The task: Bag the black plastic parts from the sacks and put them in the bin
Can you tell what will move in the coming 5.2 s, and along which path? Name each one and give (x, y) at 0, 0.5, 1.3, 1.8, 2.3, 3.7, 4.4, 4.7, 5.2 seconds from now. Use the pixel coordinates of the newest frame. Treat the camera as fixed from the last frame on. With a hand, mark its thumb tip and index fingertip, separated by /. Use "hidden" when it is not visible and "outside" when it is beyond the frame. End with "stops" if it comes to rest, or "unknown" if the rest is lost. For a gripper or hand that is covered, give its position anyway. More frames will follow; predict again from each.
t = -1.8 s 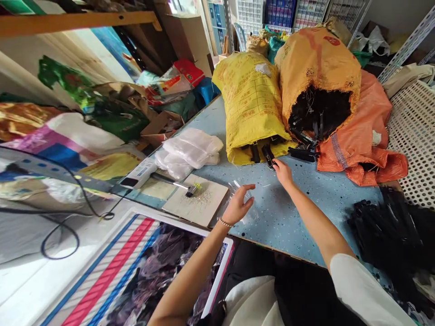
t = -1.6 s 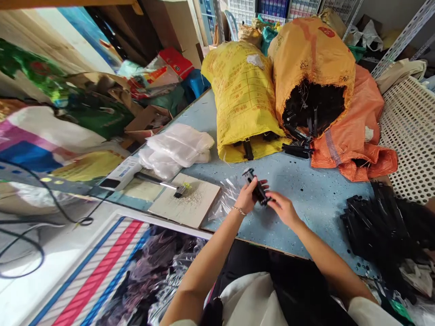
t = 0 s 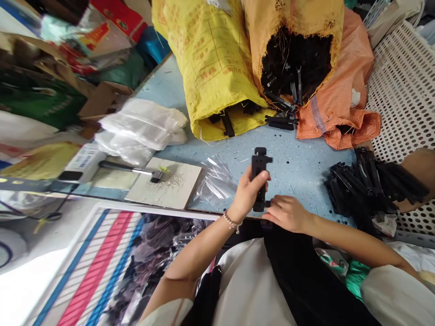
black plastic part: (260, 178) (274, 190) (266, 192) (278, 197) stops
black plastic part: (280, 122) (280, 122) (280, 122) (272, 134) (271, 178) (291, 202) stops
black plastic part: (228, 123) (228, 123) (228, 123) (228, 123) (228, 123) (246, 171) (246, 176) (260, 194) (262, 190)
black plastic part: hidden hidden hidden hidden hidden hidden hidden (285, 100) (260, 136)
left hand: (268, 174)/(267, 176) (277, 195)/(266, 176) (274, 179)/(266, 178) (270, 166)/(262, 157) (278, 183)/(265, 164) (249, 166)/(253, 162) (250, 169)/(242, 165) (256, 185)/(255, 175) (258, 164)/(249, 151)
right hand: (263, 218)/(269, 219) (268, 202)/(271, 219) (267, 177)/(266, 182) (279, 144)/(280, 143) (281, 163)/(280, 173) (258, 162)/(262, 165) (252, 186)/(257, 188) (278, 112)/(278, 104) (272, 153)/(272, 152)

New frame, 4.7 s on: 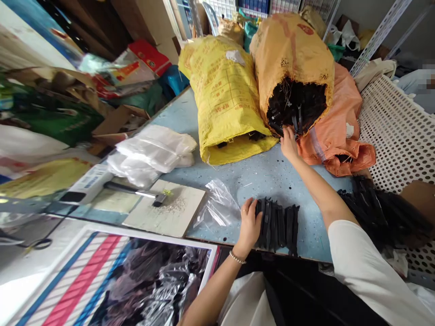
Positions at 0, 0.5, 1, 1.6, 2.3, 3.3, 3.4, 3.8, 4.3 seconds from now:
black plastic part: (288, 133) (267, 166) (269, 209) (247, 207) (258, 220) stops
black plastic part: hidden hidden hidden hidden hidden (303, 134) (318, 137) (296, 212) (278, 220)
left hand: (259, 211)/(258, 201) (263, 192)/(254, 178) (275, 209)/(268, 190) (248, 205)/(246, 195) (275, 197)/(272, 184) (254, 205)/(253, 196) (258, 205)/(256, 196) (281, 198)/(304, 213) (287, 237)/(278, 209)
right hand: (281, 141)/(281, 134) (276, 180)/(276, 179) (275, 190)/(275, 194) (274, 180)/(273, 181) (305, 173)/(300, 173) (311, 144)/(313, 140) (322, 145)/(326, 144) (316, 208)/(313, 203) (298, 218)/(293, 201)

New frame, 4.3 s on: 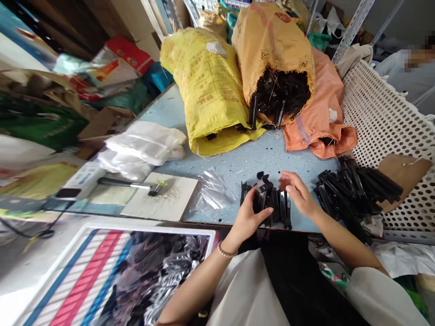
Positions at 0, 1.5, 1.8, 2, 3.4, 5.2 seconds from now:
black plastic part: (264, 195) (227, 195) (235, 198) (236, 198) (236, 180) (146, 296)
small clear plastic bag: (213, 190) (213, 190) (213, 190) (213, 190) (213, 186) (150, 291)
left hand: (271, 207)/(264, 187) (233, 194)/(232, 192) (236, 196)/(234, 193) (237, 195)/(235, 193) (211, 191)/(205, 196) (157, 293)/(161, 280)
right hand: (280, 191)/(275, 177) (258, 194)/(263, 199) (260, 154)/(261, 160) (255, 181)/(253, 176) (240, 194)/(238, 195) (250, 215)/(253, 209)

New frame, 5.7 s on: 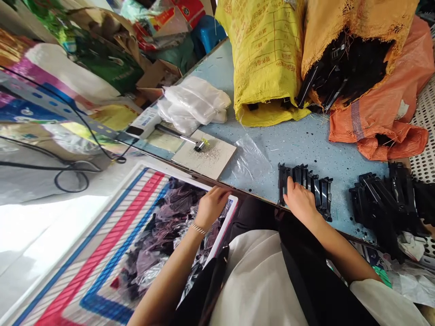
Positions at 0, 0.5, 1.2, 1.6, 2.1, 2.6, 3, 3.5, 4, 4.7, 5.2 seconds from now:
black plastic part: (283, 184) (289, 171) (287, 167) (304, 170) (319, 201) (283, 176) (255, 176) (160, 239) hidden hidden hidden
small clear plastic bag: (250, 159) (256, 163) (271, 174) (281, 183) (301, 181) (281, 174) (262, 172) (164, 238) hidden hidden hidden
left hand: (229, 195)/(229, 194) (257, 163)/(255, 170) (273, 173)/(271, 177) (268, 178)/(278, 176) (288, 188)/(299, 171) (283, 214)/(293, 197) (263, 219)/(265, 212) (161, 239)/(159, 241) unknown
right hand: (288, 193)/(289, 179) (289, 182)/(283, 182) (290, 176)/(283, 180) (303, 179)/(296, 181) (311, 210)/(296, 211) (287, 194)/(285, 186) (266, 199)/(258, 195) (264, 196)/(261, 198) (263, 199)/(260, 201) (275, 195)/(270, 200) (278, 195)/(272, 201)

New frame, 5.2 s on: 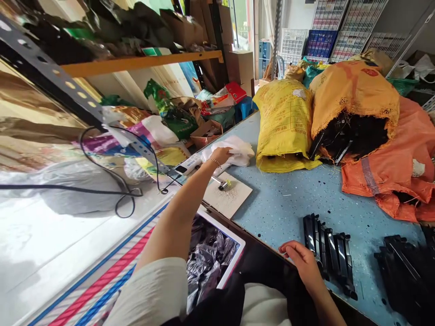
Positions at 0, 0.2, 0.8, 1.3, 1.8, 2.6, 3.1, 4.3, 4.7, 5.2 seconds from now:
bundle of clear plastic bags: (233, 149) (236, 156) (272, 217) (270, 218) (271, 213) (269, 222) (272, 229) (266, 224) (266, 224) (260, 205)
square beige tile: (228, 194) (228, 194) (228, 194) (228, 194) (228, 194) (228, 194) (228, 194) (228, 194) (229, 194) (212, 157)
left hand: (232, 153)/(233, 150) (238, 171)/(240, 164) (251, 239)/(252, 221) (265, 222)/(264, 219) (274, 226)/(268, 215) (262, 229)/(260, 221) (235, 230)/(233, 229) unknown
right hand: (287, 246)/(281, 252) (291, 245)/(284, 249) (307, 231)/(300, 228) (286, 242)/(282, 235) (282, 239)/(282, 234) (288, 197)/(285, 201) (277, 223)/(283, 216) (270, 217)/(273, 210) (270, 216)/(272, 208) (261, 193)/(260, 186)

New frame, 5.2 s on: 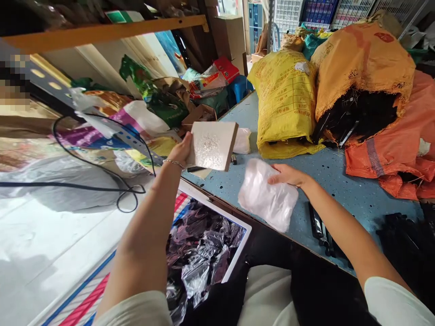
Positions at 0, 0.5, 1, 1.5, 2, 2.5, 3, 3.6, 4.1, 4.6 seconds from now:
bundle of clear plastic bags: (268, 194) (260, 198) (263, 200) stops
square beige tile: (211, 146) (240, 168) (250, 171) (251, 175) stops
black-handled hammer: (209, 166) (209, 166) (209, 166) (198, 166) (215, 166) (233, 159) (235, 161) (229, 164) (233, 166) (233, 166)
left hand: (188, 128)/(197, 139) (230, 145)/(228, 157) (235, 156)/(236, 154) (214, 163)/(214, 161) (219, 174)/(221, 165) (235, 162)/(245, 161) (241, 173)/(246, 164) (238, 169)/(242, 161) (270, 197)/(270, 200) (277, 203)/(276, 207)
right hand: (269, 182)/(265, 174) (264, 191)/(260, 185) (265, 190)/(260, 175) (270, 194)/(263, 183) (266, 202)/(262, 189) (274, 202)/(269, 193) (295, 218)/(290, 212) (299, 225)/(293, 218) (297, 225)/(291, 218) (293, 221)/(288, 216)

